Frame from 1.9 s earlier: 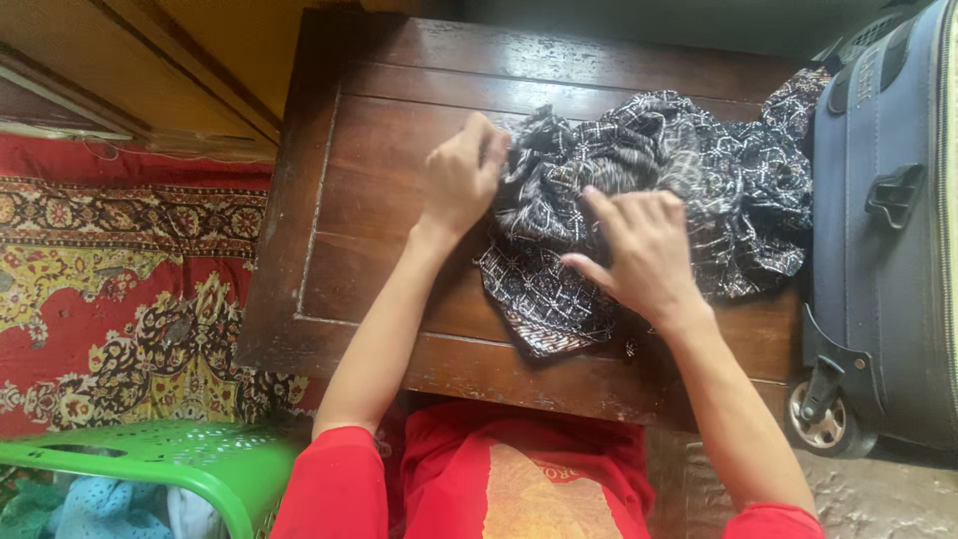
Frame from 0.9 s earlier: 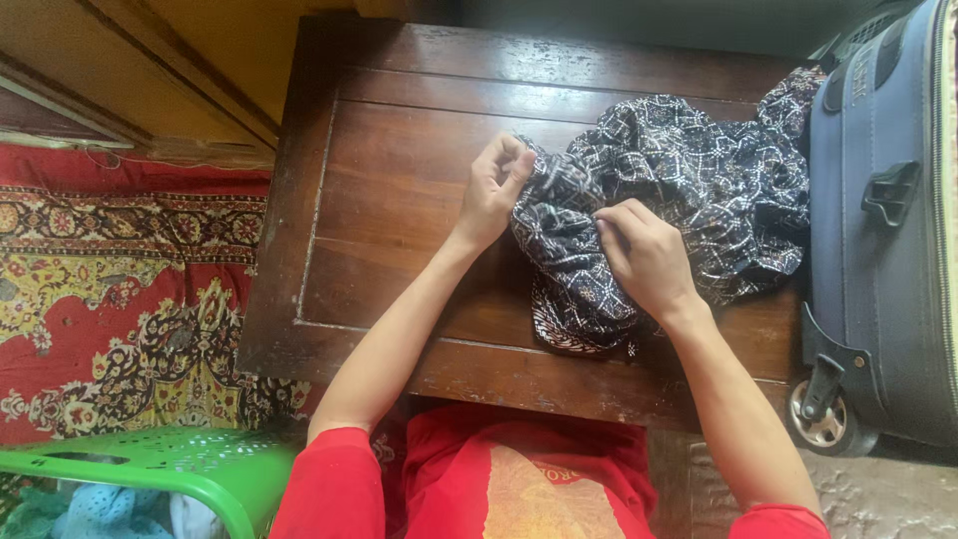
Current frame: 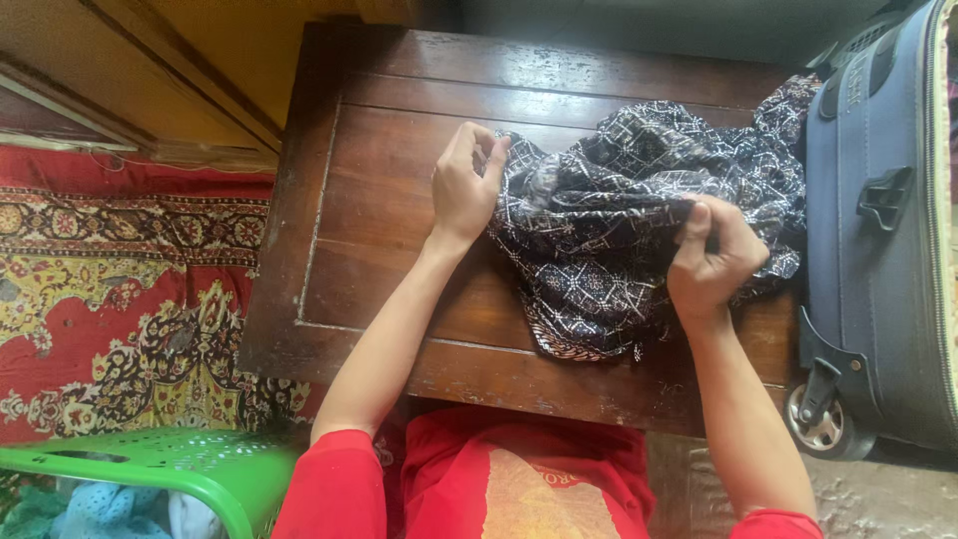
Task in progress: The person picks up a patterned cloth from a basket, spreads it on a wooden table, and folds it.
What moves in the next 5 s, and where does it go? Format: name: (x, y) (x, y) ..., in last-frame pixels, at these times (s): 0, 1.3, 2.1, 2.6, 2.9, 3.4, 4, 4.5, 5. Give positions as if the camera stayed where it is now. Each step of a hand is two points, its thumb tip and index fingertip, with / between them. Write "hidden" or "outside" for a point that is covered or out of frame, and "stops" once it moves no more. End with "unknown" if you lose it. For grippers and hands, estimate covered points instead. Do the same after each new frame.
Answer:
left hand: (508, 139)/(494, 145) (587, 242)/(583, 226) (568, 207)/(567, 202) (551, 183)/(562, 180) (529, 168)/(530, 168) (568, 228)/(578, 214) (574, 235)/(576, 229) (550, 188)/(549, 187) (592, 235)/(597, 224)
right hand: (700, 205)/(684, 202) (611, 231)/(600, 208) (646, 213)/(648, 201) (615, 220)/(623, 218) (669, 229)/(670, 227) (656, 227)/(652, 231) (598, 248)/(607, 248) (623, 227)/(629, 228) (659, 210)/(663, 208)

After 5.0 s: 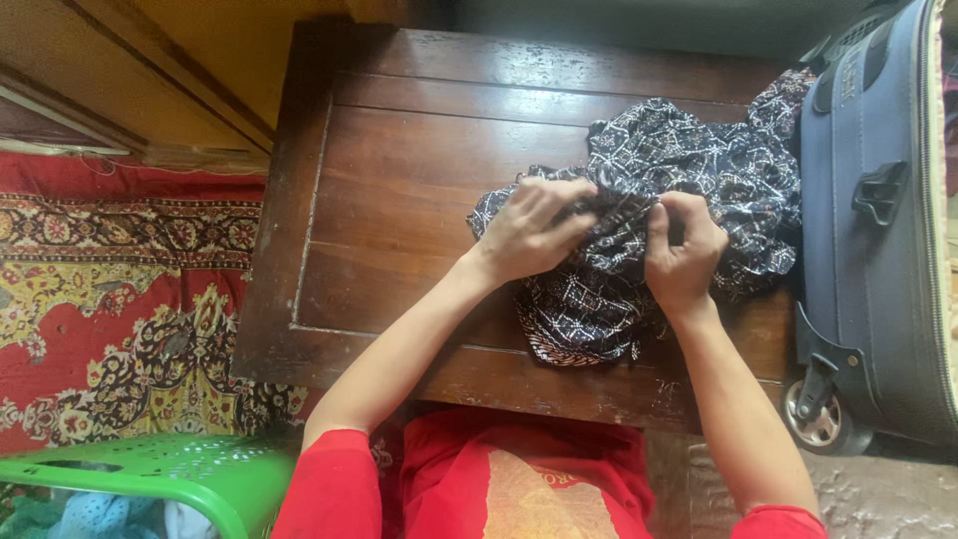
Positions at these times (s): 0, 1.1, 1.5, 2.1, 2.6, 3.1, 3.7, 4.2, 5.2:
black and white patterned cloth: (641, 213) (637, 213) (654, 211) (619, 215) stops
left hand: (586, 229)/(591, 217) (578, 219)/(601, 191) (548, 202)/(545, 188) (579, 221)/(573, 198) (546, 179)/(549, 181) (563, 201)/(563, 200) (536, 181)/(536, 177) (511, 159)/(512, 142) (583, 239)/(577, 225)
right hand: (654, 201)/(658, 199) (625, 207)/(629, 204) (811, 200)/(801, 201) (620, 229)/(608, 241) (606, 239)/(596, 235) (616, 232)/(608, 204) (669, 205)/(672, 205) (669, 209)/(662, 198) (620, 226)/(632, 218)

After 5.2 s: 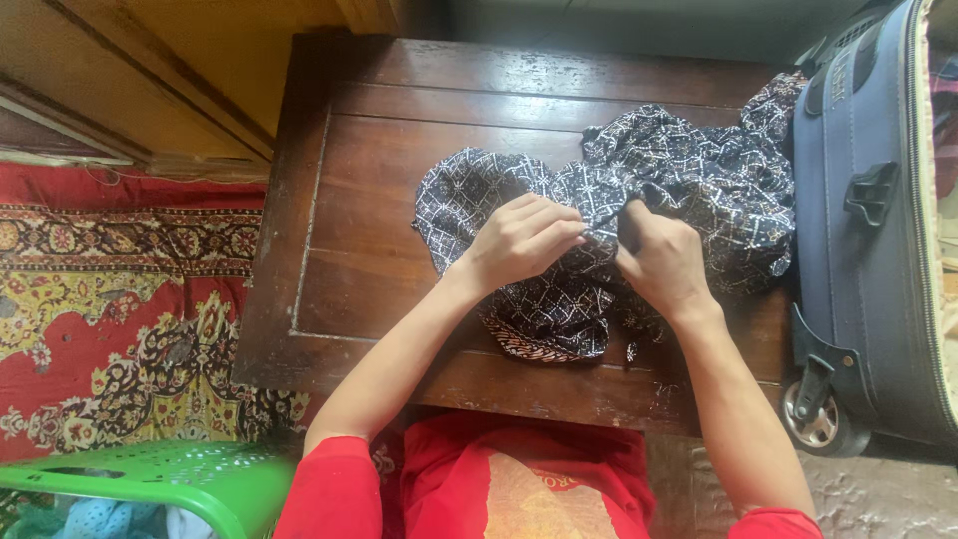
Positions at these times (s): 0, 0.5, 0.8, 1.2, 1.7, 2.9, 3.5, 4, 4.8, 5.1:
black and white patterned cloth: (614, 222) (632, 217) (612, 196) (597, 184) (596, 183) (605, 184) stops
left hand: (582, 244)/(576, 229) (528, 225)/(546, 164) (419, 138)/(427, 115) (441, 145)/(443, 105) (447, 175)/(460, 134) (577, 211)/(572, 230) (570, 218)/(573, 217) (593, 238)/(590, 226) (584, 229)/(587, 217) (582, 228)/(588, 215)
right hand: (619, 232)/(631, 223) (793, 203)/(777, 207) (804, 214)/(790, 219) (694, 200)/(683, 203) (695, 206)/(691, 204) (644, 216)/(642, 225) (605, 249)/(598, 217) (630, 215)/(636, 222) (627, 228)/(633, 215) (617, 238)/(620, 234)

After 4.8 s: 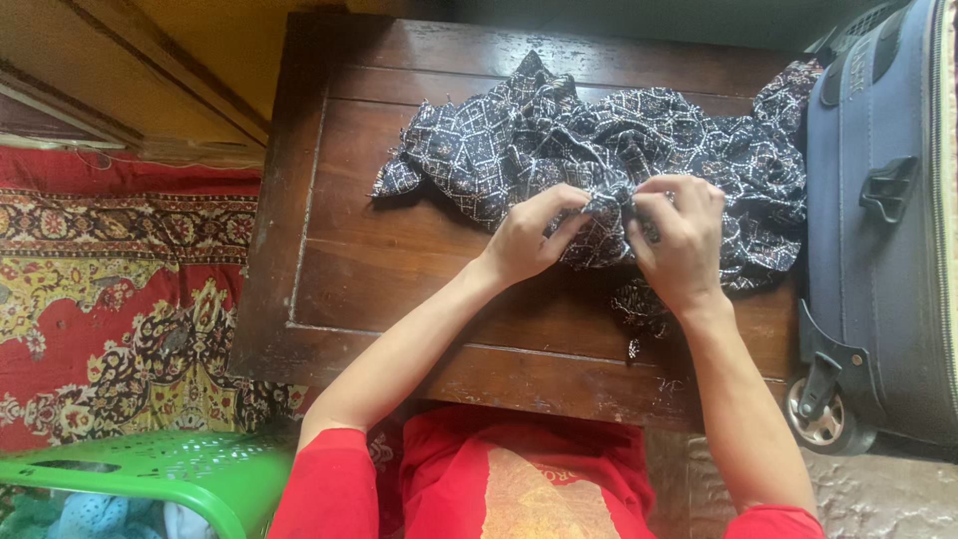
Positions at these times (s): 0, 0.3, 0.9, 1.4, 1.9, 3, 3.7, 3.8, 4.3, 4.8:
left hand: (585, 218)/(589, 205) (584, 217)/(589, 204) (582, 215)/(582, 167) (512, 148)/(515, 138) (553, 189)/(562, 184) (578, 227)/(568, 158) (591, 238)/(591, 200) (588, 231)/(586, 218) (578, 239)/(582, 226) (566, 212)/(567, 219)
right hand: (630, 216)/(637, 202) (619, 227)/(623, 223) (670, 209)/(669, 205) (748, 202)/(732, 209) (660, 219)/(656, 209) (656, 207)/(659, 207) (640, 216)/(636, 208) (637, 220)/(633, 212) (634, 226)/(633, 225) (600, 260)/(587, 231)

